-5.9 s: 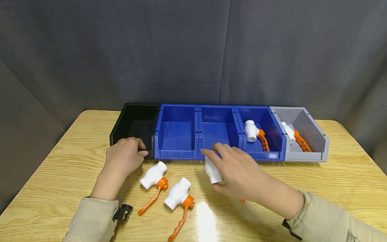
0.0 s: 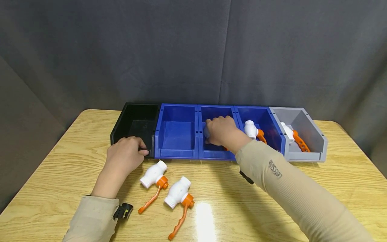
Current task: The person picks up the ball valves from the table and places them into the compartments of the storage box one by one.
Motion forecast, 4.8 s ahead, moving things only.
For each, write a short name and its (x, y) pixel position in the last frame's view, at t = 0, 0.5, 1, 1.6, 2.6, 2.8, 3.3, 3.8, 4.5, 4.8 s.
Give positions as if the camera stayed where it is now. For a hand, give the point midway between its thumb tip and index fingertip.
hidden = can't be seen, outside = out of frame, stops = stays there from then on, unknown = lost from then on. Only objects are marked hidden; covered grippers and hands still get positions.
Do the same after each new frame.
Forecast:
right hand: (207, 131) (209, 133) (208, 137) (207, 146) (223, 142) (230, 138) (251, 129) (268, 127) (287, 130) (287, 133)

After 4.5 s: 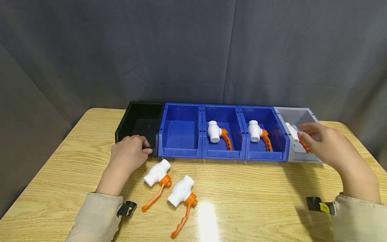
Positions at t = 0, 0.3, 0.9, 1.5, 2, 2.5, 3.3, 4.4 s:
left hand: (153, 148) (153, 148) (153, 148) (153, 148) (153, 148) (153, 147) (161, 146) (184, 178)
right hand: (292, 130) (292, 133) (294, 139) (292, 152) stops

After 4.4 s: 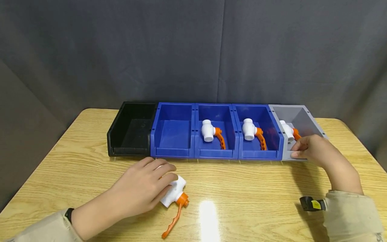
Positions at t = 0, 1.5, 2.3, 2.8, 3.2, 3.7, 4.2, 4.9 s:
white ball valve with orange handle: (175, 193) (175, 193) (176, 194) (175, 192) (175, 184) (169, 160) (164, 144) (168, 133)
left hand: (175, 179) (181, 195) (180, 195) (181, 193) (180, 185) (176, 162) (170, 148) (175, 136)

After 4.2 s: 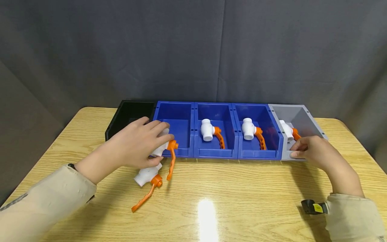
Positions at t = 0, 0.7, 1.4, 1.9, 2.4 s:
white ball valve with orange handle: (163, 143) (167, 132) (169, 121) (175, 122) (176, 123)
left hand: (169, 147) (174, 135) (175, 124) (181, 124) (182, 127)

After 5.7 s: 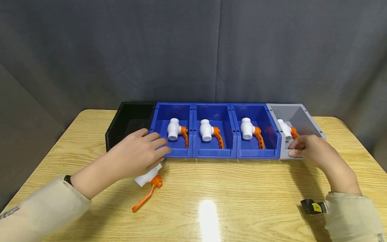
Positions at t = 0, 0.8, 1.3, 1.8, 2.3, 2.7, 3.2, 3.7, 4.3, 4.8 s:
white ball valve with orange handle: (150, 175) (150, 175) (150, 175) (150, 175) (149, 176) (149, 177) (147, 177) (145, 179) (141, 182) (136, 176)
left hand: (168, 153) (159, 173) (158, 176) (157, 176) (159, 176) (158, 177) (156, 177) (153, 178) (148, 181) (143, 175)

